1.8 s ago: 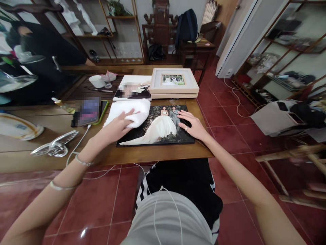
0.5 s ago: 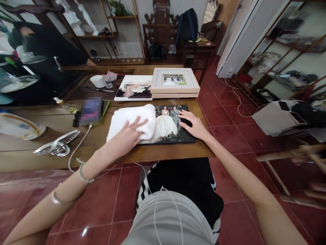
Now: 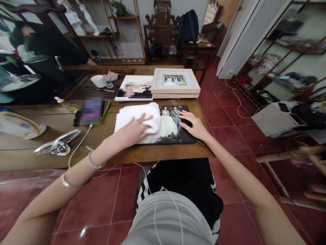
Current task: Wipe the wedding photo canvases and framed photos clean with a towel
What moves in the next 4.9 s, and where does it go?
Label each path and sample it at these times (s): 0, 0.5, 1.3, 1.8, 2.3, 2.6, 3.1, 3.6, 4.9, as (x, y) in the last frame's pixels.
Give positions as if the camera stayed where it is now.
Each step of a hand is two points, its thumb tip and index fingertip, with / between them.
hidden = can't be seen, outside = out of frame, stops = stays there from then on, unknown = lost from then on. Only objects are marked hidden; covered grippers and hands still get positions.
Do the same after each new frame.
white folded towel: (138, 119) (141, 115) (143, 107) (146, 140) (151, 114) (152, 114) (157, 134) (154, 110) (170, 124)
left hand: (146, 134)/(150, 137) (150, 128)/(154, 129) (156, 116)/(157, 117) (153, 157)/(158, 158) (162, 125)/(165, 124) (162, 127)/(166, 126) (164, 149)/(170, 148) (168, 115)/(169, 114) (182, 135)/(184, 132)

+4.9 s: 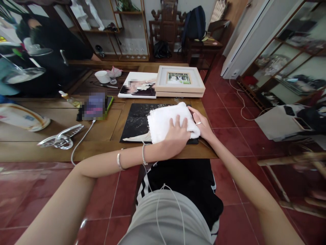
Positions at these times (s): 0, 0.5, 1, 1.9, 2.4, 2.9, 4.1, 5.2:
white folded towel: (173, 123) (159, 130) (183, 109) (133, 111) (141, 117) (141, 117) (135, 128) (132, 133)
left hand: (185, 135)/(187, 132) (170, 141)/(171, 140) (199, 108)/(192, 115) (144, 120)/(146, 119) (150, 130)/(153, 131) (149, 129)/(150, 132) (141, 143)/(143, 147) (139, 148)/(140, 153)
right hand: (193, 113)/(187, 107) (184, 122)/(180, 117) (185, 122)/(181, 118) (185, 121)/(181, 116) stops

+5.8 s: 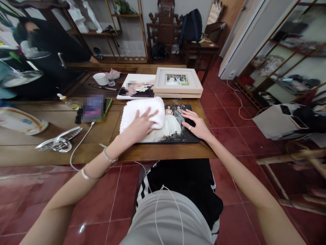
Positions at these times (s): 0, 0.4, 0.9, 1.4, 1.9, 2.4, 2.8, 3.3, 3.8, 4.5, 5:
white folded towel: (143, 114) (148, 135) (146, 105) (145, 142) (154, 108) (158, 134) (159, 130) (164, 112) (166, 136) (175, 131) (161, 114)
left hand: (153, 127)/(156, 128) (153, 151)/(159, 151) (156, 113)/(159, 113) (149, 160)/(154, 162) (165, 117)/(168, 116) (165, 149)/(168, 149) (166, 145)/(170, 144) (175, 120)/(177, 117) (176, 150)/(177, 149) (185, 145)/(186, 142) (165, 120)/(170, 121)
right hand: (182, 123)/(179, 114) (182, 123)/(179, 115) (182, 123)/(179, 114) (182, 123)/(179, 115) (182, 123)/(179, 115) (182, 122)/(179, 115) (183, 121)/(179, 115) (184, 119)/(181, 110) (185, 119)/(179, 113) (191, 114)/(184, 107) (183, 121)/(179, 113)

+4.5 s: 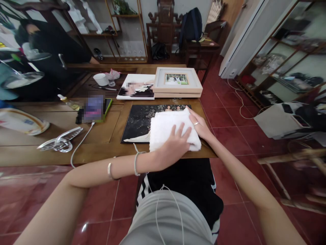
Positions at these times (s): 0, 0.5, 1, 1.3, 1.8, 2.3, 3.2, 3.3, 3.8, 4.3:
white folded towel: (174, 131) (161, 113) (180, 103) (172, 104) (161, 133) (163, 117) (158, 144) (158, 143) (156, 108) (158, 144)
left hand: (185, 144)/(186, 142) (164, 119)/(170, 121) (185, 110)/(188, 113) (175, 108)/(180, 111) (169, 144)/(173, 144) (167, 126)/(174, 127) (164, 162)/(167, 162) (163, 163)/(167, 163) (166, 117)/(169, 116) (168, 164)/(170, 163)
right hand: (190, 114)/(184, 107) (183, 121)/(179, 113) (184, 121)/(179, 115) (183, 121)/(179, 113) (184, 118)/(178, 113) (184, 118)/(181, 109) (183, 120)/(179, 112) stops

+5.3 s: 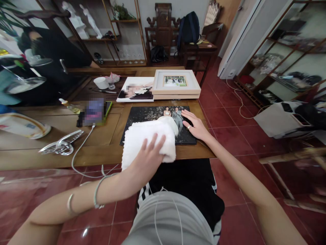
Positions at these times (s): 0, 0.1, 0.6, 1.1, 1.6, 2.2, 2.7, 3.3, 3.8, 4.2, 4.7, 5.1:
white folded towel: (149, 142) (149, 146) (146, 110) (141, 127) (137, 123) (135, 116) (132, 132) (126, 114) (127, 133) (130, 105) (139, 142) (141, 113)
left hand: (158, 156)/(162, 156) (156, 162)/(160, 163) (159, 118)/(159, 117) (146, 140)/(151, 143) (144, 135)/(148, 137) (141, 127)/(144, 129) (136, 146)/(140, 150) (132, 126)/(135, 128) (131, 147)/(136, 149) (137, 114)/(141, 114) (139, 158)/(148, 161) (148, 123)/(153, 124)

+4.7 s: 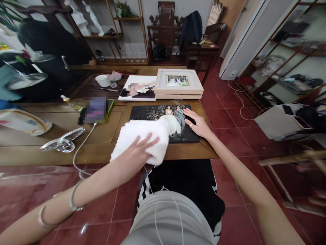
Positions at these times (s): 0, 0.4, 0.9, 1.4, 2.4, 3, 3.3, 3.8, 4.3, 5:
white folded towel: (141, 142) (143, 112) (152, 135) (157, 109) (163, 116) (172, 104) (158, 109) (177, 129) (157, 121) (154, 139)
left hand: (141, 157)/(149, 161) (150, 122)/(154, 123) (158, 148)/(163, 150) (168, 118)/(169, 117) (173, 125)/(175, 123) (183, 107)/(180, 109) (168, 114)/(171, 112) (189, 141)/(190, 138) (166, 131)/(170, 130) (156, 156)/(161, 158)
right hand: (184, 120)/(180, 112) (184, 120)/(181, 112) (184, 120)/(180, 112) (185, 120)/(180, 112) (184, 120)/(180, 112) (184, 120)/(180, 112) (184, 120)/(181, 111) (195, 111)/(189, 103) (182, 123)/(179, 113) (183, 123)/(180, 114)

